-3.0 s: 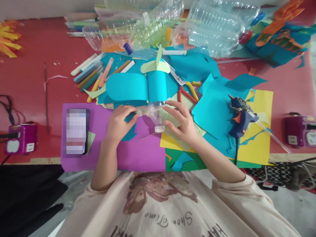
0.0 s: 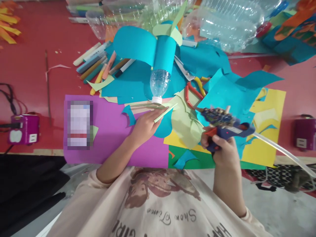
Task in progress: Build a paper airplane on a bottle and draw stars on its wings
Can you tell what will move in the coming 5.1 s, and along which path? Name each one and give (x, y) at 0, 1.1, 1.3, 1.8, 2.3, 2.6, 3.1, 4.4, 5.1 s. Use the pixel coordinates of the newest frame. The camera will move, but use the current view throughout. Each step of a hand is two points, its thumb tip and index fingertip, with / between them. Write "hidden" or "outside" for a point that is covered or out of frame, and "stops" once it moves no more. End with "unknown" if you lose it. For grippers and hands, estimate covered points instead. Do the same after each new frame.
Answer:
dark blue hot glue gun: (225, 128) (194, 135) (194, 135) (194, 133) (196, 133) (197, 132) (201, 131) (208, 128) (212, 127)
left hand: (161, 117)/(170, 110) (153, 122)/(170, 111) (153, 122)/(170, 111) (154, 121)/(170, 110) (157, 120)/(168, 111) (159, 119)/(169, 111) stops
right hand: (209, 136)/(206, 131) (181, 141)/(184, 144) (180, 141)/(183, 143) (181, 140)/(184, 143) (182, 139)/(185, 143) (183, 137)/(185, 141) (186, 137)/(190, 139) (192, 134)/(193, 134) (196, 132)/(197, 133)

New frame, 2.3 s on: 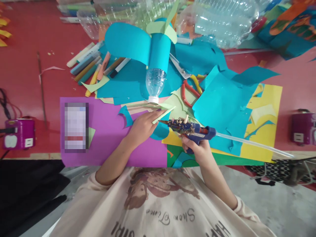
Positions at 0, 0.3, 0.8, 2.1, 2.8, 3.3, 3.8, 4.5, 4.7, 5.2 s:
teal paper wing: (160, 128) (160, 128) (161, 128) (161, 127) (161, 127) (161, 127) (162, 125) (176, 137) (177, 139) (210, 132)
dark blue hot glue gun: (193, 132) (194, 131) (198, 129) (206, 126) (210, 125) (212, 124) (253, 117) (253, 122) stops
left hand: (154, 120)/(166, 110) (157, 119)/(166, 110) (158, 119)/(167, 110) (159, 120)/(167, 111) (157, 120)/(167, 112) (159, 121)/(168, 113) (161, 117)/(148, 129) (171, 128)/(154, 139) (178, 133)/(160, 144) (149, 106)/(154, 97)
right hand: (180, 138)/(184, 142) (181, 136)/(183, 140) (184, 136)/(188, 138) (190, 132)/(191, 133) (194, 130)/(195, 132) (195, 129)/(198, 131) (233, 122)/(238, 124) (209, 132)/(199, 129) (185, 131)/(183, 131) (219, 123)/(222, 124)

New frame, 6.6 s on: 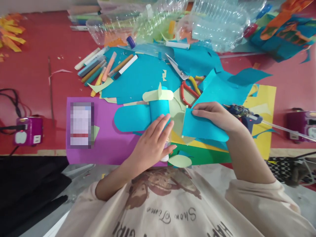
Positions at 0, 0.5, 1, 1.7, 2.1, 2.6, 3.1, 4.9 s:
teal paper wing: (205, 125) (196, 117) (195, 116) (194, 116) (193, 116) (193, 116) (193, 113) hidden
left hand: (176, 145)/(174, 124) (171, 139)/(171, 122) (173, 140)/(172, 118) stops
right hand: (189, 111)/(192, 115) (173, 108)/(178, 109) (171, 106)/(176, 107) (170, 106)/(176, 108) (171, 105)/(175, 109) (174, 99)/(176, 105) (178, 120)/(182, 130) unknown

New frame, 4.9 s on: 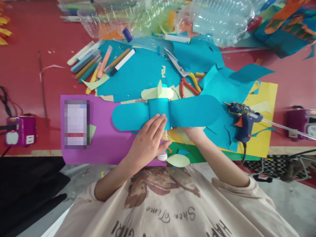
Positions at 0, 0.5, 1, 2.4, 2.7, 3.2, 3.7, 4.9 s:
plastic bottle airplane with teal paper: (159, 113) (159, 112) (159, 113) (151, 68) (147, 66) (148, 63) stops
teal paper wing: hidden (195, 111) (196, 111) (178, 73) (175, 69) stops
light green paper sheet: (182, 134) (182, 134) (182, 134) (182, 134) (179, 113) (191, 108) (168, 134) (162, 141)
left hand: (172, 139)/(170, 118) (171, 140)/(171, 117) (172, 139)/(170, 119) (157, 107)/(163, 98) (149, 114)/(155, 106) (147, 118)/(151, 109) (155, 125)/(154, 117) (152, 125)/(154, 125)

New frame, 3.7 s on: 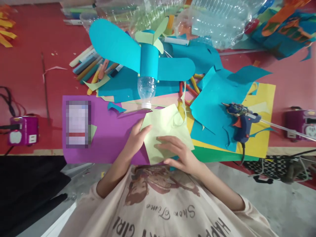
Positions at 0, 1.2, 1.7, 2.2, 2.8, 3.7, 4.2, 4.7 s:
light green paper sheet: (166, 134) (161, 141) (163, 132) (165, 132) (165, 134) stops
left hand: (154, 125)/(154, 117) (152, 125)/(154, 125) (162, 136)/(168, 127) (168, 142)/(171, 125) (169, 142)/(173, 127) (169, 142)/(168, 124) (168, 140)/(168, 125) (153, 135)/(157, 124)
right hand: (163, 159)/(157, 147) (181, 130)/(184, 117) (182, 116)/(176, 117) (181, 116)/(171, 115) (179, 130)/(169, 122) (173, 136)/(172, 120) (171, 132)/(163, 128) (185, 131)/(180, 116)

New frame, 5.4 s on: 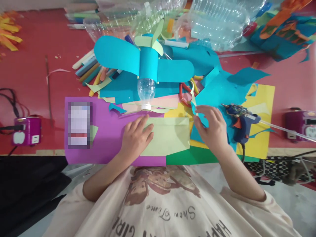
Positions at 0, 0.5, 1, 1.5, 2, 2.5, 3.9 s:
light green paper sheet: (165, 136) (165, 136) (164, 132) (158, 115) (158, 86) (149, 82) (148, 83)
red and yellow handled scissors: (186, 84) (185, 85) (200, 59) (240, 43) (216, 100) (199, 141) (183, 135)
left hand: (151, 131)/(154, 125) (148, 120)/(151, 119) (149, 114)/(151, 117) (138, 106)/(137, 110) (150, 112)/(146, 101) (158, 112)/(147, 100) (158, 114)/(150, 97)
right hand: (194, 115)/(191, 111) (187, 95)/(189, 80) (197, 66)/(189, 73) (239, 57)/(220, 52) unknown

